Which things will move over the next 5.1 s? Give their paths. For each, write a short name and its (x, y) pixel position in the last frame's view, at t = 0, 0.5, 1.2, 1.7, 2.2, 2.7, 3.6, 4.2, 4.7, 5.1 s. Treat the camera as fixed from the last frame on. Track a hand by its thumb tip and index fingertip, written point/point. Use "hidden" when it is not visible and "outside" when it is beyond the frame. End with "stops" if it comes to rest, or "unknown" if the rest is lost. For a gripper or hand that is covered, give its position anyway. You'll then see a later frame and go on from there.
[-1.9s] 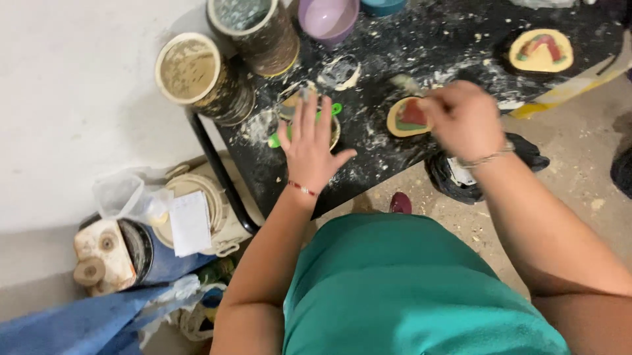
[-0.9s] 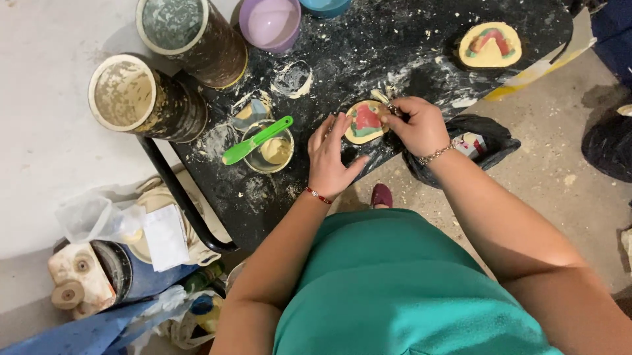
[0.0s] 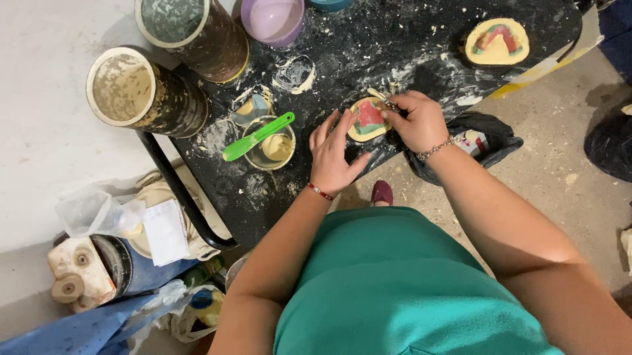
thin metal dental spatula: (387, 103) (413, 120) (408, 139) (385, 161) (294, 145) (444, 100) (383, 74) (399, 115) (405, 128) (398, 149)
left hand: (369, 153)/(348, 110) (364, 153)/(346, 104) (382, 148)/(368, 101) (362, 170)/(342, 125) (297, 150)/(256, 108) (362, 173)/(344, 128) (396, 227)/(365, 150) (357, 150)/(352, 90) (382, 149)/(351, 93) (372, 172)/(344, 114)
right hand: (384, 114)/(386, 104) (419, 132)/(419, 119) (413, 153)/(411, 141) (390, 167)/(390, 159) (303, 154)/(299, 151) (445, 108)/(428, 117) (383, 75)/(377, 86) (408, 120)/(404, 114) (417, 134)/(414, 128) (408, 156)/(405, 148)

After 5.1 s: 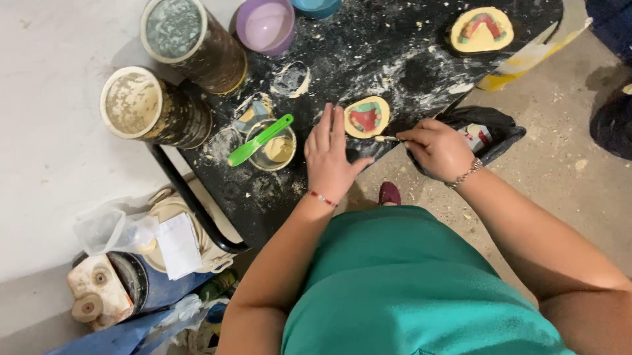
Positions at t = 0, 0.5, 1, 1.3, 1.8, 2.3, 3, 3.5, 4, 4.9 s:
thin metal dental spatula: (395, 139) (290, 148) (423, 85) (401, 102) (397, 98) (389, 103) stops
left hand: (372, 162)/(339, 107) (295, 158)/(254, 113) (337, 162)/(316, 126) (365, 151)/(352, 118) (364, 155)/(344, 116) (365, 157)/(342, 120) (365, 156)/(350, 121) stops
right hand: (405, 144)/(402, 137) (302, 154)/(299, 152) (410, 102)/(424, 109) (392, 113)/(393, 102) (383, 107)/(383, 104) (378, 114)/(378, 110) (374, 118)/(379, 114) (372, 119)/(380, 112) (374, 116)/(378, 108) (376, 114)/(378, 111)

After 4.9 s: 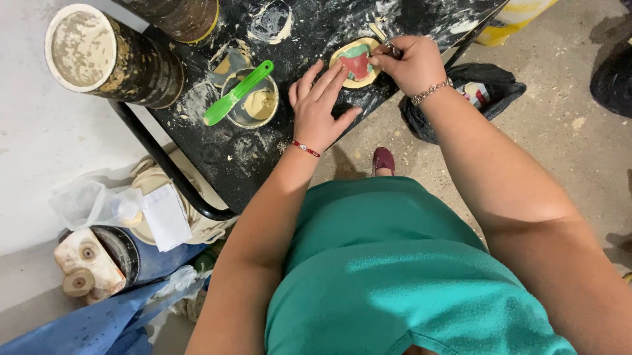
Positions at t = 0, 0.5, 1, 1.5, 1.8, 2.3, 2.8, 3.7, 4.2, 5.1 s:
thin metal dental spatula: (387, 42) (409, 27) (392, 45) (398, 53) (399, 59) (395, 49) (397, 73) (279, 102) (311, 94) (376, 79)
left hand: (359, 107)/(345, 69) (362, 107)/(352, 71) (363, 118)/(363, 83) (365, 115)/(363, 82) (366, 115)/(363, 83) (365, 115)/(362, 83) (360, 114)/(362, 82) (286, 112)/(229, 56) (282, 125)/(223, 64) (293, 159)/(227, 121)
right hand: (371, 59)/(374, 56) (421, 30)/(418, 27) (407, 49)/(399, 39) (409, 56)/(402, 46) (410, 61)/(404, 53) (407, 52)/(400, 43) (408, 76)/(403, 68) (294, 110)/(291, 101) (290, 78)/(290, 75) (386, 77)/(389, 81)

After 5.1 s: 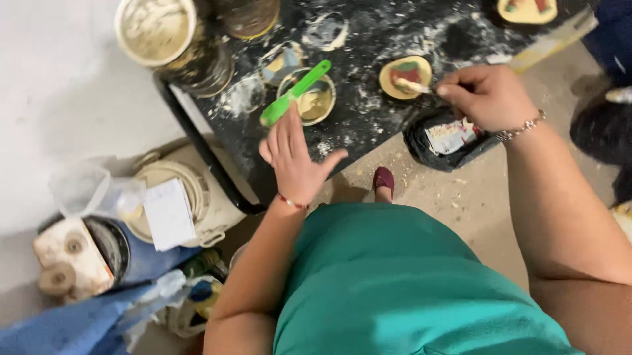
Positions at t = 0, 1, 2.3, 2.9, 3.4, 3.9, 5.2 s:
thin metal dental spatula: (431, 91) (409, 102) (409, 104) (412, 103) (413, 104) (406, 103) (370, 110)
left hand: (350, 154)/(296, 110) (367, 170)/(371, 148) (366, 170)/(370, 154) (367, 170)/(370, 155) (368, 169)/(370, 156) (367, 170)/(370, 157) (333, 126)/(304, 70)
right hand: (441, 89)/(442, 93) (417, 112)/(414, 102) (416, 118)/(415, 108) (419, 116)/(420, 107) (421, 119)/(421, 109) (412, 114)/(414, 105) (384, 124)/(379, 110)

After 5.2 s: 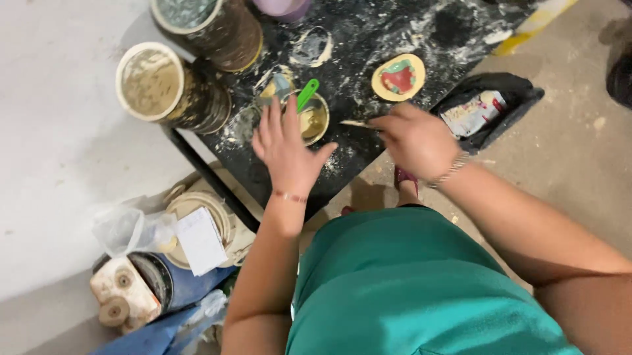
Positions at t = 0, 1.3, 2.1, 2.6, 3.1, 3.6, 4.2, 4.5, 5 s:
yellow plaster dental cast with solid red palate: (398, 77) (398, 77) (389, 89) (389, 89) (391, 88) (399, 81) stops
thin metal dental spatula: (365, 124) (468, 25) (411, 26) (414, 45) (428, 71) (435, 82) (425, 108) (334, 115) (416, 69)
left hand: (332, 146)/(291, 100) (402, 138)/(374, 81) (433, 162)/(380, 103) (425, 155)/(365, 109) (392, 124)/(362, 69) (405, 111)/(378, 57) (390, 131)/(358, 80) (341, 135)/(281, 83) (344, 134)/(291, 86)
right hand: (382, 135)/(374, 123) (476, 35)/(462, 39) (416, 30)/(420, 41) (417, 58)/(412, 55) (440, 72)/(436, 69) (448, 84)/(446, 80) (438, 111)/(433, 104) (348, 119)/(341, 112) (408, 85)/(404, 67)

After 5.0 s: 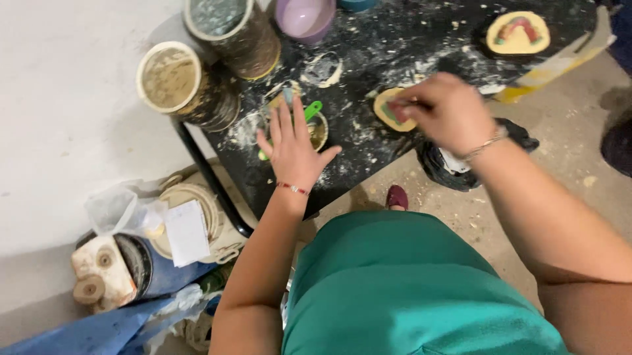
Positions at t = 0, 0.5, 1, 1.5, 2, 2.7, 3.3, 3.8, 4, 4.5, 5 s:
thin metal dental spatula: (410, 103) (416, 132) (432, 121) (438, 109) (442, 123) (437, 101) (439, 114) (402, 144) (389, 148) (387, 150) (403, 151)
left hand: (338, 150)/(296, 99) (382, 182)/(383, 158) (378, 178)/(380, 157) (377, 179)/(381, 157) (383, 145)/(370, 106) (386, 140)/(375, 97) (400, 143)/(379, 100) (380, 176)/(368, 144) (376, 177)/(369, 152) (373, 183)/(373, 170) (371, 183)/(371, 171)
right hand: (401, 115)/(399, 99) (425, 138)/(425, 131) (438, 123)/(440, 117) (446, 108)/(448, 106) (446, 131)/(449, 118) (436, 93)/(428, 95) (443, 123)/(442, 112) (411, 157)/(407, 145) (391, 157)/(390, 149) (393, 156)/(389, 150) (407, 159)/(404, 154)

